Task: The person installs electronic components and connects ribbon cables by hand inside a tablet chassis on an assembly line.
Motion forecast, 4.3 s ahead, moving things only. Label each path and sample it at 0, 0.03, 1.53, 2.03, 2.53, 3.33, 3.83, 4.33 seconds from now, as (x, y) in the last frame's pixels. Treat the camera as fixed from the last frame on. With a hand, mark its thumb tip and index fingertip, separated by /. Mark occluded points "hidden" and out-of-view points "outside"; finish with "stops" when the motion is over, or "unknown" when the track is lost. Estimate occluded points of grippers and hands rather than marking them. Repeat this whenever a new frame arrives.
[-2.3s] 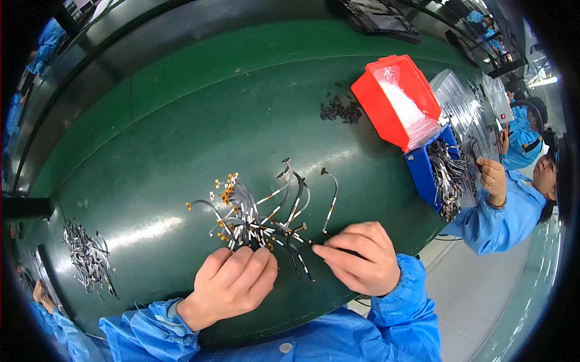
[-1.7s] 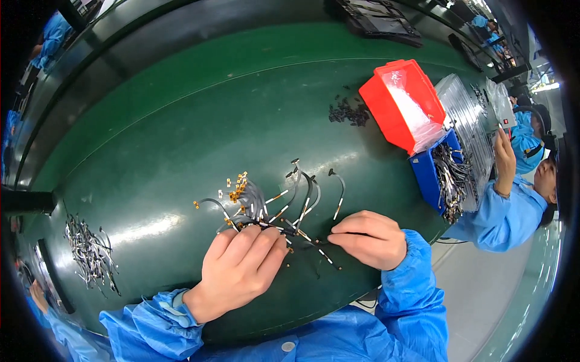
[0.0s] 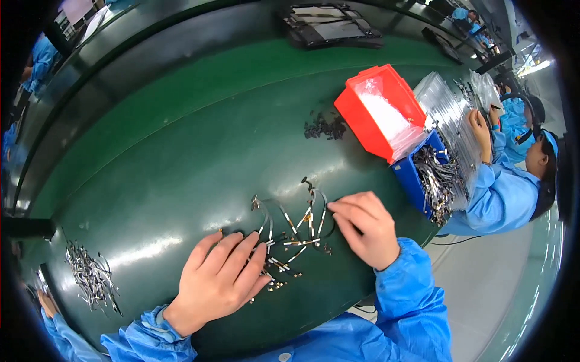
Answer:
bundle of gold-tipped ribbon cables: (256, 267) (259, 268) (236, 249) (239, 248) (236, 248) (235, 251) (239, 246) (239, 258)
small bunch of black ribbon cables: (304, 220) (305, 220) (318, 211) (318, 211) (318, 211) (318, 211) (318, 211) (312, 209)
small black cap: hidden hidden (328, 159) (333, 159) (330, 148) (339, 159) (344, 164) hidden
left hand: (262, 273)/(260, 246) (265, 272)/(262, 245) (319, 267)/(309, 251) (318, 266)/(309, 250) (314, 265)/(310, 245) (321, 273)/(317, 247) (320, 261)/(303, 231) (332, 277)/(317, 249)
right hand: (334, 223)/(330, 211) (335, 221)/(329, 209) (347, 161)/(342, 152) (338, 163)/(341, 159) (338, 154)/(336, 143) (355, 174)/(348, 160) (353, 174)/(348, 162) (329, 224)/(320, 209)

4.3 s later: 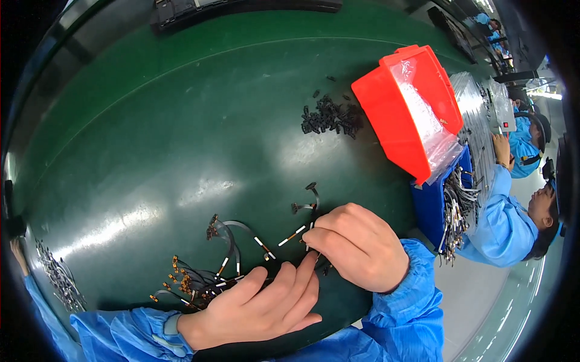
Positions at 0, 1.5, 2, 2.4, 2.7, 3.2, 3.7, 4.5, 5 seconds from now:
bundle of gold-tipped ribbon cables: (204, 285) (216, 289) (188, 289) (168, 287) (173, 282) (174, 227) (218, 220) stops
small bunch of black ribbon cables: (302, 228) (260, 235) (270, 242) (278, 278) (278, 278) (301, 283) (182, 314) (148, 301) (151, 285)
black ribbon cable: hidden hidden hidden hidden hidden hidden hidden (136, 267) (138, 279)
left hand: (316, 309)/(302, 276) (231, 312)/(212, 262) unknown
right hand: (321, 249)/(312, 233) (265, 287)/(225, 244) (282, 269)/(247, 231) (305, 267)/(273, 260) (277, 294)/(292, 240) (291, 313)/(275, 287) (199, 327)/(167, 305) (197, 302)/(178, 288) (130, 258)/(121, 251)

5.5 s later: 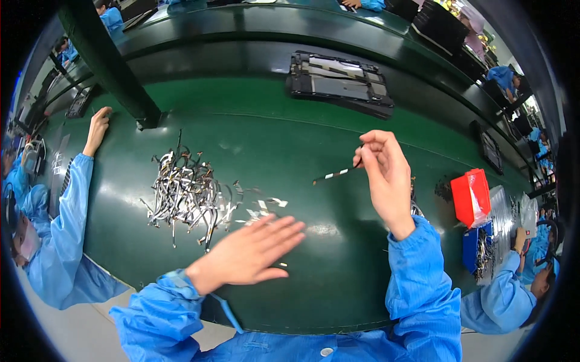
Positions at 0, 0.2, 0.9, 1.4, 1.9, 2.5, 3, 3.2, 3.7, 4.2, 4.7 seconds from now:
small bunch of black ribbon cables: (258, 210) (226, 204) stops
black ribbon cable: (344, 170) (349, 204) (360, 255) (380, 243) (335, 234) (231, 55) (249, 109) (262, 146) (311, 275) (307, 226) (302, 221)
open tablet chassis: (340, 81) (340, 81) (340, 81) (340, 81) (340, 81) (340, 81) (307, 103) (321, 179) (326, 222) stops
left hand: (287, 276)/(300, 232) (236, 242)/(240, 208) (357, 275)/(358, 266) (353, 278)/(368, 256) (311, 227)/(324, 208) (228, 66)/(238, 64) (316, 109)/(327, 115) (354, 302)/(362, 307) (297, 302)/(311, 302) (291, 302)/(286, 283) (291, 276)/(286, 251)
right hand: (365, 148)/(364, 138) (364, 180)/(358, 163) (364, 270)/(370, 255) (378, 264)/(387, 257) (461, 188)/(463, 187) (400, 109)/(402, 95) (356, 85)/(354, 75) (350, 129)/(336, 109) (342, 265)/(315, 257) (300, 246)/(297, 239) (301, 239)/(304, 227)

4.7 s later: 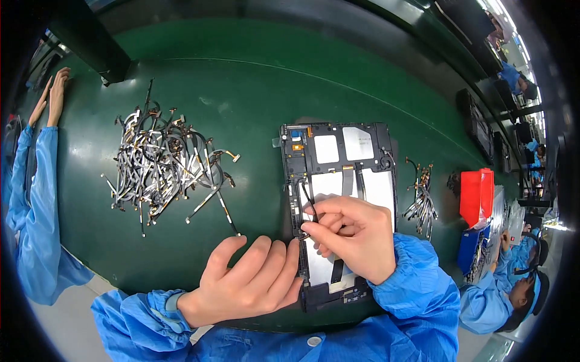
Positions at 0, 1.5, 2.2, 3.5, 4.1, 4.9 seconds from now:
black ribbon cable: hidden hidden hidden hidden (177, 92) (329, 198)
open tablet chassis: (340, 210) (340, 210) (340, 210) (353, 69) outside outside
left hand: (293, 274)/(288, 245) (326, 279)/(301, 262) (324, 278)/(302, 254) (238, 165)/(232, 161) (163, 86)/(165, 84) (319, 225)/(335, 209)
right hand: (306, 229)/(310, 214) (317, 200)/(319, 195) (320, 190)/(318, 176) (404, 89)/(415, 73) (273, 112)/(260, 80) (390, 181)/(404, 142)

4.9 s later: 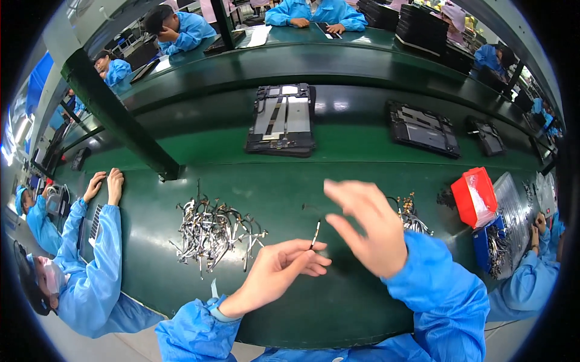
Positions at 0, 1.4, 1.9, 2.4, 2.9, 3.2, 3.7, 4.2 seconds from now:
black ribbon cable: (314, 237) (359, 142) (364, 107) (370, 132) (381, 329) (344, 321) (328, 254) hidden
open tablet chassis: (423, 129) (423, 129) (423, 129) (371, 137) (345, 254) (348, 258) stops
left hand: (309, 254)/(323, 244) (359, 149)/(367, 144) (363, 123)/(365, 120) (372, 141)/(379, 141) (375, 339)/(384, 334) (336, 333)/(343, 331) (284, 292)/(290, 275) (287, 292)/(306, 271)
right hand: (336, 214)/(330, 189) (486, 191)/(485, 189) (474, 154)/(470, 149) (410, 123)/(411, 105) (367, 207)/(346, 180) (369, 312)/(344, 310) (328, 259)/(324, 254) (324, 263)/(321, 260)

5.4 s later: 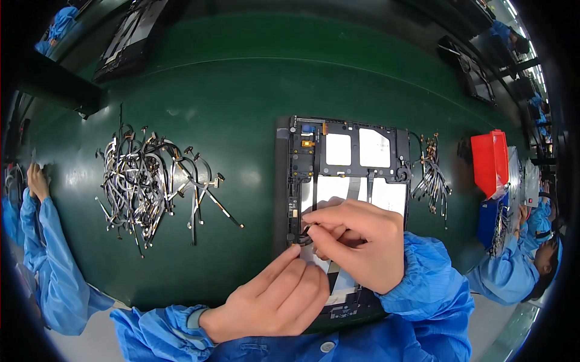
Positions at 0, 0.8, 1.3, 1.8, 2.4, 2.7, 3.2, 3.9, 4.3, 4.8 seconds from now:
black ribbon cable: (306, 233) (313, 221) (315, 218) (313, 219) (315, 221) (315, 221) (315, 221) (291, 71) hidden hidden
open tablet chassis: (346, 215) (346, 215) (346, 215) (346, 215) (346, 215) (346, 220) (346, 218) (353, 112) (293, 6) outside
left hand: (307, 281)/(309, 272) (320, 266)/(306, 265) (321, 265)/(305, 267) (318, 264)/(305, 266) (280, 280)/(282, 258) (282, 268)/(286, 246) (277, 278)/(275, 264) (217, 228)/(224, 207) (215, 216)/(226, 205) (149, 188)/(151, 184)
right hand: (317, 230)/(307, 217) (323, 219)/(315, 203) (324, 198)/(321, 189) (338, 208)/(327, 192) (398, 251)/(401, 222) (397, 250)/(418, 212) (392, 255)/(408, 221) (440, 148)/(453, 79) (328, 15)/outside (352, 206)/(331, 194)

